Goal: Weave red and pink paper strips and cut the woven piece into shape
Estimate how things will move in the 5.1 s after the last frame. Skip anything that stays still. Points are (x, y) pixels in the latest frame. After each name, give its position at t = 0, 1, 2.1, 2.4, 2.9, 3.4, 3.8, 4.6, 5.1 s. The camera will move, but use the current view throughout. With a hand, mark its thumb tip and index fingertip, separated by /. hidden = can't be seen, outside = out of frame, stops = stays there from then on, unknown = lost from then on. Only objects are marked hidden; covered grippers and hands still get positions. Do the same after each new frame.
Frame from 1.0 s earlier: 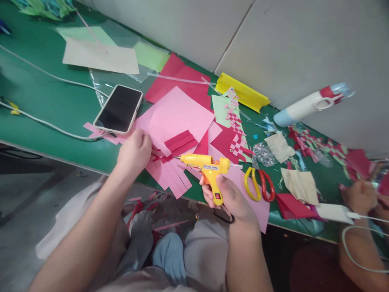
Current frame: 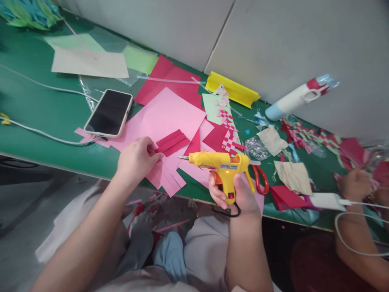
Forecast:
yellow hot glue gun: (224, 167) (221, 163) (216, 163) (217, 163) (220, 161) (221, 160) stops
left hand: (161, 155)/(154, 153) (152, 162)/(162, 154) (160, 169)/(165, 160) (160, 169)/(164, 160) (149, 159)/(152, 148) (155, 157)/(151, 142) (156, 157)/(155, 139) (143, 157)/(141, 147) (134, 154)/(141, 147)
right hand: (238, 173)/(211, 182) (234, 169)/(208, 176) (229, 167)/(206, 177) (229, 167)/(208, 176) (232, 167)/(209, 176) (233, 166)/(209, 174) (238, 168)/(213, 174) (237, 167)/(212, 174) (236, 168)/(210, 175)

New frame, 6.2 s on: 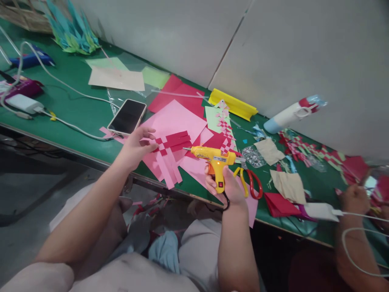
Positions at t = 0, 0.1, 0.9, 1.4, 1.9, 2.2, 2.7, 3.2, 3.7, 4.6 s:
yellow hot glue gun: (216, 160) (217, 160) (220, 160) (221, 159) (210, 166) (190, 164) stops
woven red and pink paper strips: (167, 149) (168, 149) (169, 162) (170, 162) (167, 162) (165, 161) stops
left hand: (159, 146)/(155, 133) (159, 145)/(155, 133) (170, 157)/(172, 151) (172, 158)/(172, 156) (166, 153)/(167, 138) (163, 152)/(159, 144) (161, 151)/(157, 143) (160, 151)/(157, 146) stops
right hand: (225, 165)/(206, 172) (225, 165)/(207, 172) (229, 165)/(208, 172) (229, 165)/(209, 172) (219, 169)/(203, 178) (197, 166)/(188, 176) (190, 166)/(189, 180) (190, 167)/(190, 182) (189, 169)/(189, 183) (191, 166)/(186, 176)

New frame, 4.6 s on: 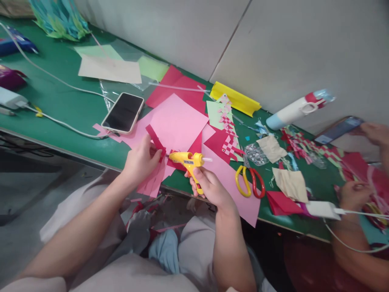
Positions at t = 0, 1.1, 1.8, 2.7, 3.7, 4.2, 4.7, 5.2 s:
yellow hot glue gun: (190, 164) (190, 165) (204, 159) (193, 151) (187, 155) (187, 156) (189, 155) (221, 152)
woven red and pink paper strips: (163, 161) (164, 161) (164, 162) (171, 157) (171, 157) (171, 157) (171, 157) (171, 161)
left hand: (160, 151)/(155, 147) (160, 152)/(156, 147) (159, 152)/(156, 146) (190, 181)/(186, 163) (190, 182)/(187, 167) (191, 182)/(187, 167) (192, 184)/(187, 166) (171, 157)/(171, 159)
right hand: (194, 167)/(188, 177) (192, 169)/(192, 183) (213, 160)/(196, 172) (190, 164)/(188, 161) (186, 173)/(185, 163) (186, 173)/(186, 163) (186, 171)/(188, 161) (218, 160)/(206, 163)

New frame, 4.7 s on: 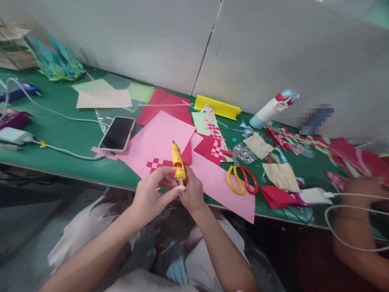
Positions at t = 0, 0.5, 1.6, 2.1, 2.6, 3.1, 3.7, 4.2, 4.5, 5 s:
yellow hot glue gun: (178, 163) (205, 156) (212, 156) (180, 172) stops
left hand: (181, 188)/(175, 172) (163, 167)/(163, 169) (161, 164)/(159, 165) (156, 162)/(154, 167) stops
right hand: (176, 177)/(179, 168) (203, 163)/(195, 168) (217, 160)/(203, 166) (184, 174)/(180, 185) (184, 176)/(184, 189) stops

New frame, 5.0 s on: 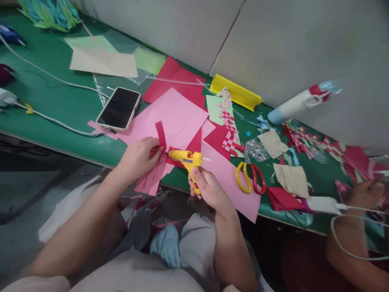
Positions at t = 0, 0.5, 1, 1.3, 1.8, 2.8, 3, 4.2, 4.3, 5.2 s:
yellow hot glue gun: (190, 162) (189, 163) (198, 160) (213, 163) (228, 159) (230, 159) (234, 158) (253, 176) stops
left hand: (161, 149)/(157, 154) (161, 149)/(157, 154) (161, 148)/(158, 154) (161, 150)/(162, 153) (160, 157)/(164, 155) (158, 159)/(163, 155) (157, 159)/(163, 156) (161, 158)/(164, 154) (161, 158)/(164, 154) (163, 160)/(166, 156)
right hand: (192, 166)/(190, 180) (192, 167)/(190, 181) (205, 161)/(192, 173) (224, 164)/(204, 177) (239, 161)/(215, 172) (242, 162)/(220, 170) (246, 161)/(223, 168) (254, 185)/(263, 187) (252, 185)/(261, 187) (189, 160)/(189, 157)

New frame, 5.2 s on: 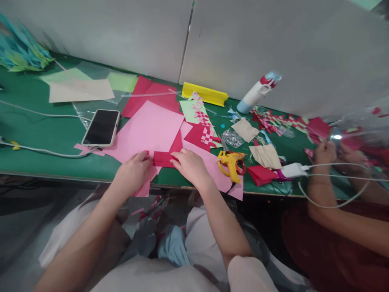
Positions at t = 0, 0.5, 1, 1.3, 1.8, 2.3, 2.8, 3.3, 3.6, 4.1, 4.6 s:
right hand: (173, 160)/(173, 158) (174, 162)/(173, 160) (157, 170)/(156, 159) (159, 172)/(157, 163) (158, 172)/(157, 162) (159, 175)/(159, 172) (156, 171)/(156, 163) (162, 168)/(163, 170) (156, 168)/(156, 164) (159, 162)/(158, 166) (158, 153)/(158, 156)

